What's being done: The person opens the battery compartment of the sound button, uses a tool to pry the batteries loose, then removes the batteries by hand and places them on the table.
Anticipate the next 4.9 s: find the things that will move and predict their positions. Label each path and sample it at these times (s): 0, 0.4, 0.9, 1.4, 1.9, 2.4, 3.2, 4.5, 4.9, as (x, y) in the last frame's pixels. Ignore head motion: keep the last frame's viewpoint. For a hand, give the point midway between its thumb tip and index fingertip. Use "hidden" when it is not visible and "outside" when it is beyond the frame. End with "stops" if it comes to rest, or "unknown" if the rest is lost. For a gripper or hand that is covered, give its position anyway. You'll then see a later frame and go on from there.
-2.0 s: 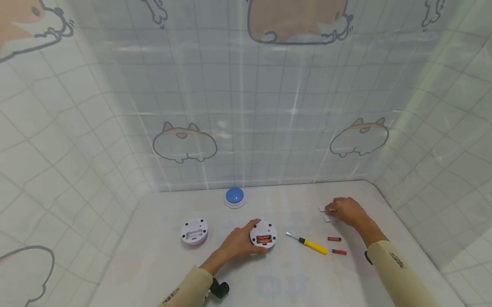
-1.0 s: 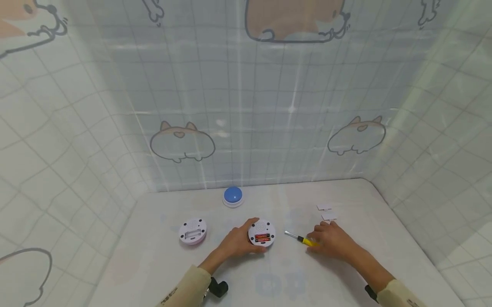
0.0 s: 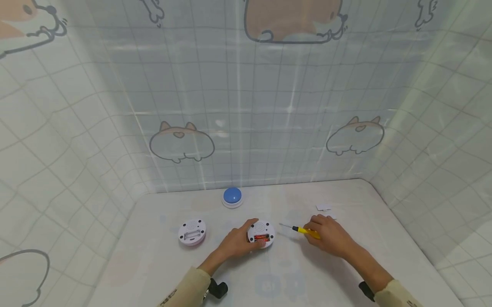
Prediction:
yellow-handled screwdriver: (302, 230) (296, 229) (287, 231) (287, 231) (285, 230) (286, 231) (288, 230) (286, 234) (284, 235)
right hand: (300, 237) (293, 234) (284, 235) (282, 235) (278, 235) (278, 235) (280, 233) (279, 238) (276, 241)

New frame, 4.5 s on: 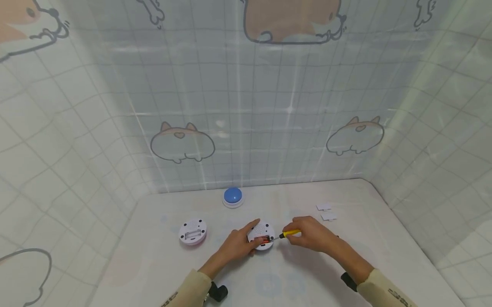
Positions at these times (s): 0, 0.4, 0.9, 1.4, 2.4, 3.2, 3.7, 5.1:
yellow-handled screwdriver: (287, 234) (285, 235) (284, 234) (287, 234) (287, 234) (297, 232) (309, 250) (309, 268)
right hand: (279, 238) (277, 241) (277, 240) (279, 238) (280, 237) (293, 237) (307, 256) (307, 271)

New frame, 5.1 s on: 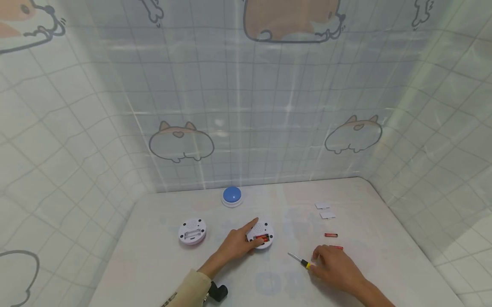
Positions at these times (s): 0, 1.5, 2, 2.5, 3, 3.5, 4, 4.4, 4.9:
red battery: (261, 236) (261, 236) (261, 237) (261, 237) (262, 235) (270, 232) (297, 226) (314, 224) (325, 224)
right hand: (307, 269) (261, 238) (259, 240) (260, 239) (262, 236) (269, 236) (296, 231) (314, 228) (325, 229)

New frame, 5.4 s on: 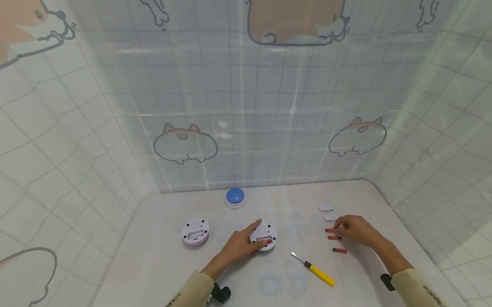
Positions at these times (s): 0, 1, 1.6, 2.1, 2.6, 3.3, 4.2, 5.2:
white round sound button: (264, 236) (263, 236) (264, 236) (264, 236) (264, 237) (256, 245) (220, 267) (202, 277)
red battery: (268, 241) (268, 241) (268, 241) (267, 241) (268, 241) (280, 242) (328, 257) (343, 266)
left hand: (257, 234) (257, 233) (257, 233) (257, 233) (257, 233) (250, 241) (215, 263) (196, 276)
right hand: (328, 234) (322, 229) (277, 235) (260, 243) (261, 246) (278, 245) (328, 261) (344, 271)

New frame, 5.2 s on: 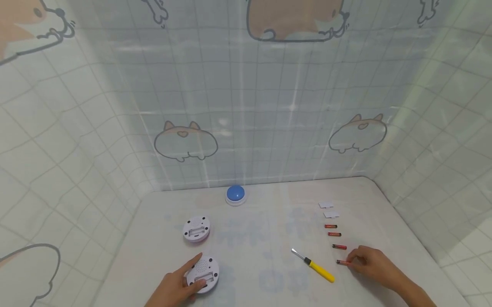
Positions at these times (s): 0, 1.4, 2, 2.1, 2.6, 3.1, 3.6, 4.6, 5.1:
blue sound button with white base: (236, 194) (236, 194) (236, 194) (236, 194) (236, 194) (236, 196) (236, 196) (240, 196) (249, 199)
left hand: (196, 273) (208, 217) (217, 204) (218, 202) (222, 198) (221, 200) (221, 200) (226, 200) (234, 203)
right hand: (344, 268) (281, 222) (258, 211) (256, 209) (245, 205) (239, 203) (238, 202) (239, 201) (248, 203)

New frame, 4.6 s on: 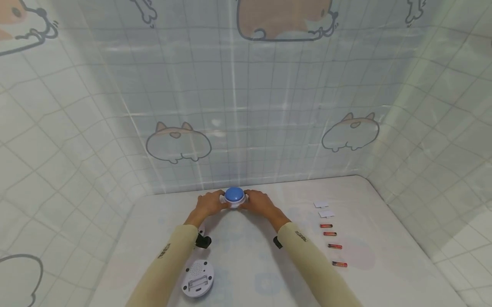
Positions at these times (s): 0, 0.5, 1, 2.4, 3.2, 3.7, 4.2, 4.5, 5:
blue sound button with white base: (234, 197) (243, 200) (251, 208) (256, 219) stops
left hand: (220, 201) (228, 203) (236, 209) (241, 216) (240, 216) (238, 214) (236, 214) (237, 215) (241, 217)
right hand: (234, 202) (243, 204) (253, 205) (252, 209) (250, 212) (251, 211) (251, 208) (254, 209) (251, 213)

